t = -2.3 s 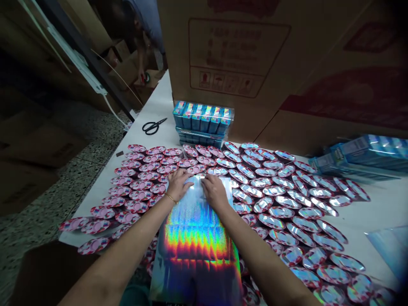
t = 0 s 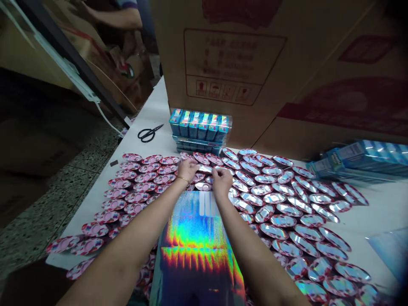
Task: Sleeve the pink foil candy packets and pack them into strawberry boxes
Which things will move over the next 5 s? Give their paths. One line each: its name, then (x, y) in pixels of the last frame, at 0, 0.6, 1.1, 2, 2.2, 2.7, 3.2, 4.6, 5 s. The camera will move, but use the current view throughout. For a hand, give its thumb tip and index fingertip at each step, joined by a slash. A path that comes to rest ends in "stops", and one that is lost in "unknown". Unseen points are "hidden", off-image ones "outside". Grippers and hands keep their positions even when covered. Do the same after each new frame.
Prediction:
holographic sticker sheet: (199, 247) (199, 247) (195, 253) (196, 255) (195, 256) (195, 256) (195, 256) (192, 267) (191, 270)
small holographic sticker strip: hidden hidden hidden (201, 194) (199, 188) (195, 178) (194, 180) hidden hidden
left hand: (200, 168)/(198, 164) (192, 172)/(192, 169) (191, 192)/(188, 192) (192, 189)/(193, 190) (189, 186)/(193, 191) (189, 178)/(188, 183) (184, 188)/(183, 182) (183, 196)/(184, 194) (180, 201)/(180, 196)
right hand: (215, 169)/(214, 172) (215, 172)/(212, 170) (203, 200)/(197, 192) (209, 190)/(209, 194) (210, 184)/(210, 188) (203, 173)/(203, 177) (204, 178)/(201, 177) (200, 200)/(199, 199) (190, 202)/(188, 197)

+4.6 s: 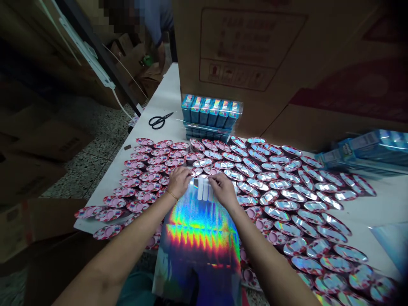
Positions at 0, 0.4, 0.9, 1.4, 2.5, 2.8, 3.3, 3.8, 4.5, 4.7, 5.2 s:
holographic sticker sheet: (200, 234) (198, 238) (198, 240) (200, 237) (199, 239) (197, 240) (198, 239) (203, 239) (210, 238) (210, 242) (209, 248)
small holographic sticker strip: hidden hidden (204, 184) (214, 179) hidden hidden hidden hidden hidden hidden hidden
left hand: (192, 177)/(193, 175) (189, 181)/(189, 177) (189, 180)/(190, 177) (207, 175)/(205, 178) (179, 181)/(179, 180) (185, 186)/(183, 181) (186, 180)/(183, 181) (189, 180)/(186, 182) (191, 180)/(189, 182) (195, 184)/(195, 181) (197, 186)/(197, 188)
right hand: (209, 180)/(207, 179) (198, 182)/(196, 178) (212, 185)/(213, 189) (221, 180)/(222, 185) (194, 182)/(191, 178) (193, 187)/(191, 185) (193, 190)/(190, 186) (198, 192)/(193, 184) (199, 186)/(197, 181) (199, 183)/(198, 183) (199, 190)/(202, 189)

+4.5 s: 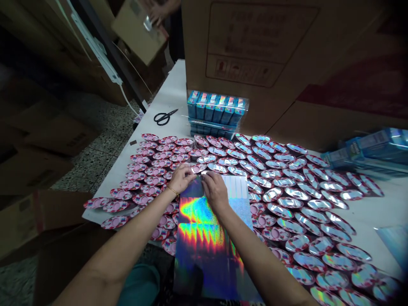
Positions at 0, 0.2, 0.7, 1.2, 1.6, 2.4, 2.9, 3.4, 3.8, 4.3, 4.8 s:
holographic sticker sheet: (213, 231) (213, 235) (213, 240) (212, 241) (213, 244) (216, 235) (217, 233) (217, 233) (222, 223) (228, 218) (229, 217)
left hand: (195, 176)/(193, 177) (199, 179)/(199, 176) (201, 181)/(201, 184) (205, 187)/(205, 187) (207, 189)/(204, 191) (204, 180)/(202, 182) (203, 180)/(200, 182) (201, 180)/(199, 182) (196, 175)/(196, 178) (203, 187)/(196, 170) (210, 200)/(211, 191)
right hand: (203, 182)/(201, 176) (204, 179)/(202, 179) (203, 185)/(206, 184) (207, 185)/(208, 185) (208, 186)/(211, 191) (208, 187)/(204, 177) (206, 190)/(202, 179) (207, 186)/(204, 184) (218, 180)/(219, 184) (213, 174)/(214, 175) (213, 170)/(212, 172)

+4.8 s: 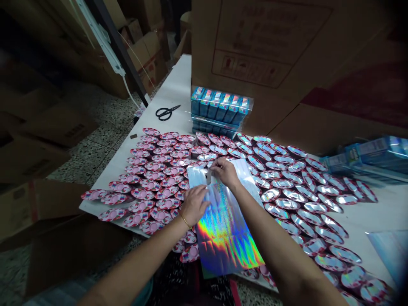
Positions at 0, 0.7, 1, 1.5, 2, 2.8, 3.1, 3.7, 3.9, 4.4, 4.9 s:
small holographic sticker strip: (209, 174) (212, 184) (220, 193) (213, 158) (224, 146) (228, 141) hidden hidden hidden hidden hidden
small holographic sticker strip: hidden hidden hidden hidden hidden hidden hidden hidden hidden (206, 160) (214, 142)
left hand: (209, 197)/(211, 188) (203, 166)/(203, 169) (200, 163)/(202, 160) (207, 160)/(205, 162) (219, 144)/(216, 147) (221, 136)/(220, 137) (208, 148)/(205, 147) (197, 168)/(194, 168) (197, 168)/(194, 168) (196, 155)/(201, 162) (209, 138)/(208, 143)
right hand: (213, 167)/(212, 169) (216, 181)/(214, 185) (233, 190)/(232, 191) (226, 159)/(226, 161) (235, 148)/(235, 151) (234, 145)/(235, 144) (236, 149)/(231, 144) (204, 174)/(199, 167) (202, 173)/(200, 170) (220, 158)/(220, 161) (223, 142)/(220, 146)

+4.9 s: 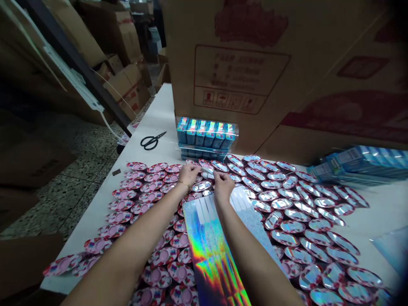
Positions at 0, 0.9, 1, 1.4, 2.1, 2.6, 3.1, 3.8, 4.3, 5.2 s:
holographic sticker sheet: (226, 248) (226, 248) (233, 247) (237, 252) (233, 249) (233, 249) (233, 249) (237, 256) (240, 251) (237, 247)
small holographic sticker strip: hidden hidden hidden hidden (200, 192) (195, 177) (194, 166) hidden hidden hidden
left hand: (201, 167)/(201, 172) (191, 192)/(188, 187) (187, 203)/(186, 195) (189, 203)/(190, 196) (184, 190)/(191, 194) (190, 173)/(189, 176) (191, 162)/(189, 162) (187, 209)/(186, 202) (186, 206)/(186, 204) (184, 206)/(185, 205)
right hand: (216, 171)/(214, 175) (211, 184)/(206, 180) (198, 194)/(195, 189) (197, 205)/(193, 202) (210, 189)/(210, 191) (205, 176)/(204, 177) (201, 170)/(199, 171) (190, 205)/(186, 197) (193, 213)/(189, 210) (201, 219)/(199, 220)

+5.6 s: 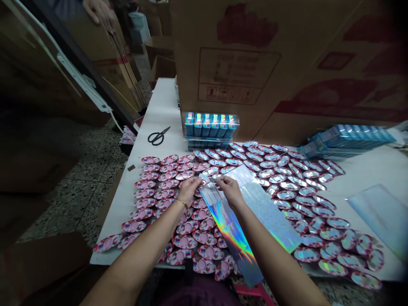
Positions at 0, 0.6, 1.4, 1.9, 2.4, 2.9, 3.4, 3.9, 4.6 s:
holographic sticker sheet: (246, 218) (246, 218) (246, 218) (240, 219) (240, 223) (253, 238) (245, 274) (118, 279) outside
small holographic sticker strip: (210, 181) (201, 167) (200, 167) hidden hidden hidden hidden hidden hidden
left hand: (199, 178)/(203, 182) (195, 170)/(196, 171) (194, 173)/(193, 168) (196, 191)/(195, 186) (210, 213)/(205, 201) (213, 211)/(196, 191) (182, 267)/(182, 230) outside/(4, 291) unknown
right hand: (216, 180)/(216, 183) (208, 164)/(208, 166) (208, 164)/(208, 162) (250, 177)/(252, 174) (252, 191)/(257, 182) (287, 203)/(279, 193) (313, 238)/(296, 206) (207, 285)/(205, 257) outside

